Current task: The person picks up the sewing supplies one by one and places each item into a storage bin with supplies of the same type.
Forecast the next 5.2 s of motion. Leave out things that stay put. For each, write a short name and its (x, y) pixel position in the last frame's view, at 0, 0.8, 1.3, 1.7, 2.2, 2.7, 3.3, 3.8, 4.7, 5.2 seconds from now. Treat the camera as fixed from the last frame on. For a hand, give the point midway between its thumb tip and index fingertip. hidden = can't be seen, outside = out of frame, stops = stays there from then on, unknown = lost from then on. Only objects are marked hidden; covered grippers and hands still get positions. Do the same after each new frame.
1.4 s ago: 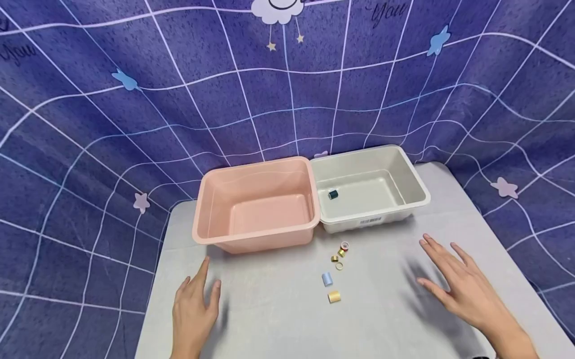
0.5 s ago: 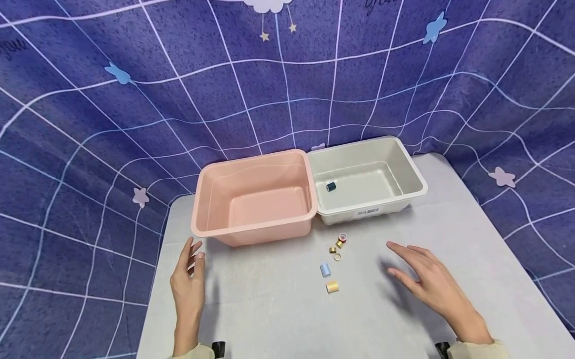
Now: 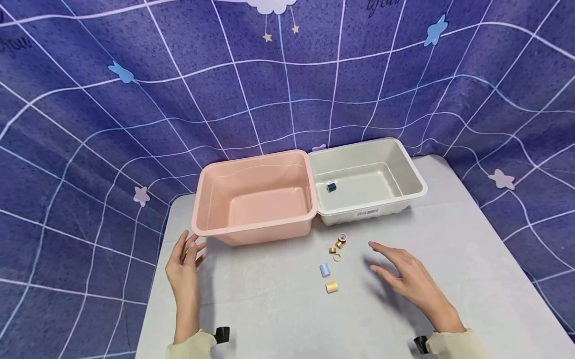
gold thimble ring: (337, 257) (337, 257) (337, 257) (337, 257) (337, 257) (337, 257) (337, 257) (335, 257) (311, 212) (255, 194)
left hand: (183, 236) (186, 229) (190, 226) (192, 224) (191, 217) (190, 207) (188, 201) (193, 216) (194, 224) (195, 224)
right hand: (366, 256) (348, 254) (340, 254) (335, 255) (330, 255) (329, 256) (329, 257) (328, 257) (303, 216) (248, 197)

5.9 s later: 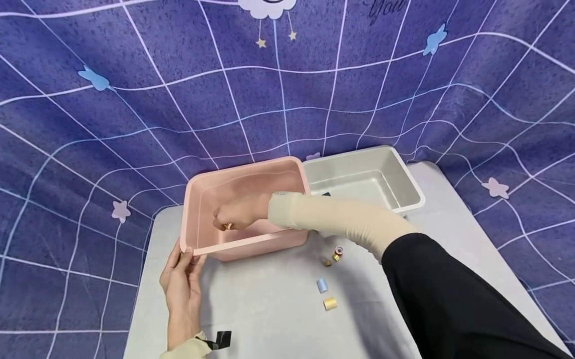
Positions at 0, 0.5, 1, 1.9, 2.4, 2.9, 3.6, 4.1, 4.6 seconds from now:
gold thimble ring: (226, 226) hidden hidden (258, 216) stops
right hand: (229, 227) (244, 220) (246, 216) (270, 232) (276, 227) (276, 225) (277, 223) (270, 211) (258, 202)

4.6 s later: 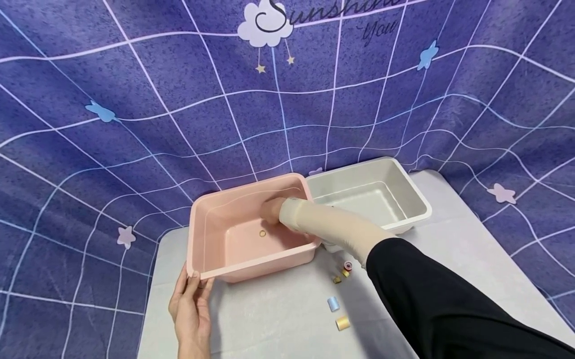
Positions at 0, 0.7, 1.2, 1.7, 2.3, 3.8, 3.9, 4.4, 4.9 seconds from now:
right hand: (262, 218) (258, 224) (257, 211) (259, 225) (293, 251) (344, 266) stops

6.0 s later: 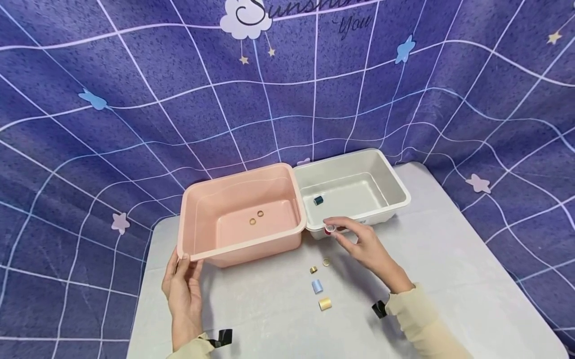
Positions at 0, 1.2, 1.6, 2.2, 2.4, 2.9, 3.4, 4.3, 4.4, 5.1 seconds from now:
red thread spool: (329, 229) (328, 176) (330, 176) (330, 179) (329, 182) (329, 189) (329, 195) stops
right hand: (323, 230) (317, 174) (321, 180) (326, 183) (326, 185) (325, 193) (323, 198) (333, 186) (332, 185) (327, 205)

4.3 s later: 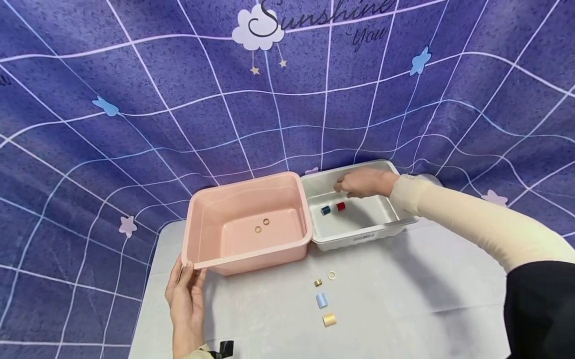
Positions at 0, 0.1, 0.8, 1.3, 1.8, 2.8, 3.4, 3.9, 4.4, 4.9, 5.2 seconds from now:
gold thimble ring: (332, 275) (332, 275) (332, 275) (332, 275) (332, 275) (332, 275) (332, 273) (332, 271) (330, 270) (322, 271) (314, 267)
right hand: (341, 196) (341, 195) (335, 217) (344, 248) (338, 264) (323, 273) (324, 275) (323, 275) (320, 272) (311, 274) (303, 270)

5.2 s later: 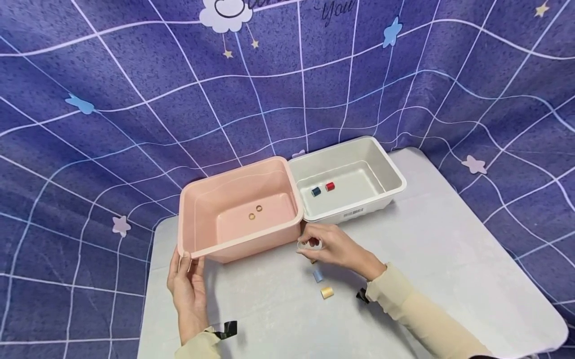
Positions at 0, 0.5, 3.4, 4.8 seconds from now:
gold thimble ring: (304, 245) (291, 230) hidden hidden
right hand: (294, 249) (281, 234) unknown

